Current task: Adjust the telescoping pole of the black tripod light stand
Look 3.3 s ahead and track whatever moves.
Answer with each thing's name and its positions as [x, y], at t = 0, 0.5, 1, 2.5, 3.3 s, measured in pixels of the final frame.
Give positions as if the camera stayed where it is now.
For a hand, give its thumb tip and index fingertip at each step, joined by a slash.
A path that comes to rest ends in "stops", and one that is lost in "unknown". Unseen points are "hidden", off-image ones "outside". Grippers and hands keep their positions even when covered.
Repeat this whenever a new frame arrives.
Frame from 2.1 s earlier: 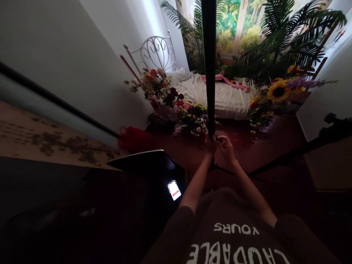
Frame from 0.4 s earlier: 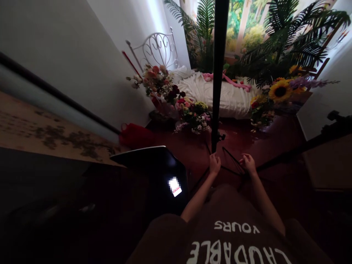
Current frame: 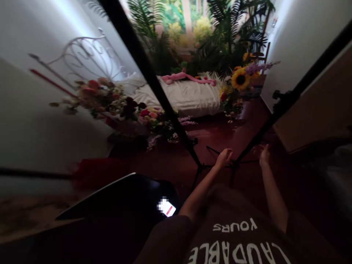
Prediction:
black tripod light stand with dangling plug: [269, 123] [275, 114] stops
left hand: [232, 153]/[232, 151] [268, 133]/[265, 131] [267, 133]/[263, 132] [266, 133]/[262, 132] [264, 135]/[262, 131]
right hand: [267, 142]/[258, 145] [266, 134]/[264, 143] [269, 135]/[264, 143] [269, 145]/[265, 140] [269, 111]/[297, 92]

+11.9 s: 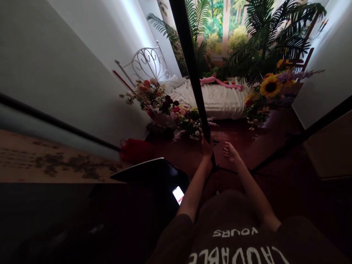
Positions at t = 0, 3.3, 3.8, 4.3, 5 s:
right hand: [224, 142]/[228, 148] [197, 131]/[203, 133] [193, 128]/[202, 130] [197, 127]/[201, 129] [194, 124]/[200, 125]

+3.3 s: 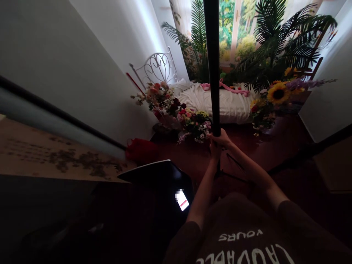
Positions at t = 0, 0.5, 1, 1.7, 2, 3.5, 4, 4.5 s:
right hand: [207, 135]/[213, 138] [205, 132]/[213, 134] [208, 132]/[213, 133] [206, 128]/[211, 130] [222, 145]/[224, 142] [226, 150]/[226, 145] [226, 149]/[227, 144] [226, 145]/[229, 143]

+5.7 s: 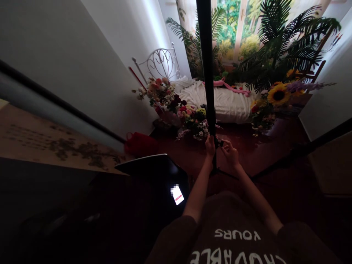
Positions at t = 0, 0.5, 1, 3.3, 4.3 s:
black tripod light stand: [211, 114] [212, 114] [213, 114] [213, 116] [208, 121]
black tripod light stand with dangling plug: [304, 150] [304, 150] [304, 150] [304, 150] [322, 138]
left hand: [211, 136]/[216, 139] [211, 136]/[216, 138] [212, 135]/[216, 138] [212, 135]/[216, 138] [297, 161]/[293, 157]
right hand: [220, 147]/[222, 141] [221, 146]/[222, 141] [222, 147]/[222, 140] [221, 149]/[220, 140] [300, 163]/[293, 168]

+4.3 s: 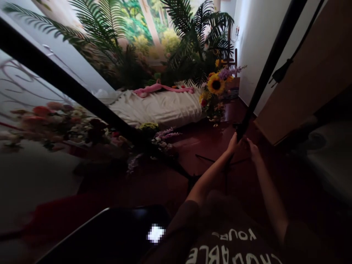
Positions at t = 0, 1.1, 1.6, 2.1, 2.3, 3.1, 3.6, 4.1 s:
right hand: [247, 138]/[245, 144] [250, 140]/[248, 139] [233, 132]/[237, 136] [236, 115]/[239, 124] [238, 107]/[242, 116] [238, 116]/[240, 121] [242, 136]/[244, 132] [248, 145]/[246, 140]

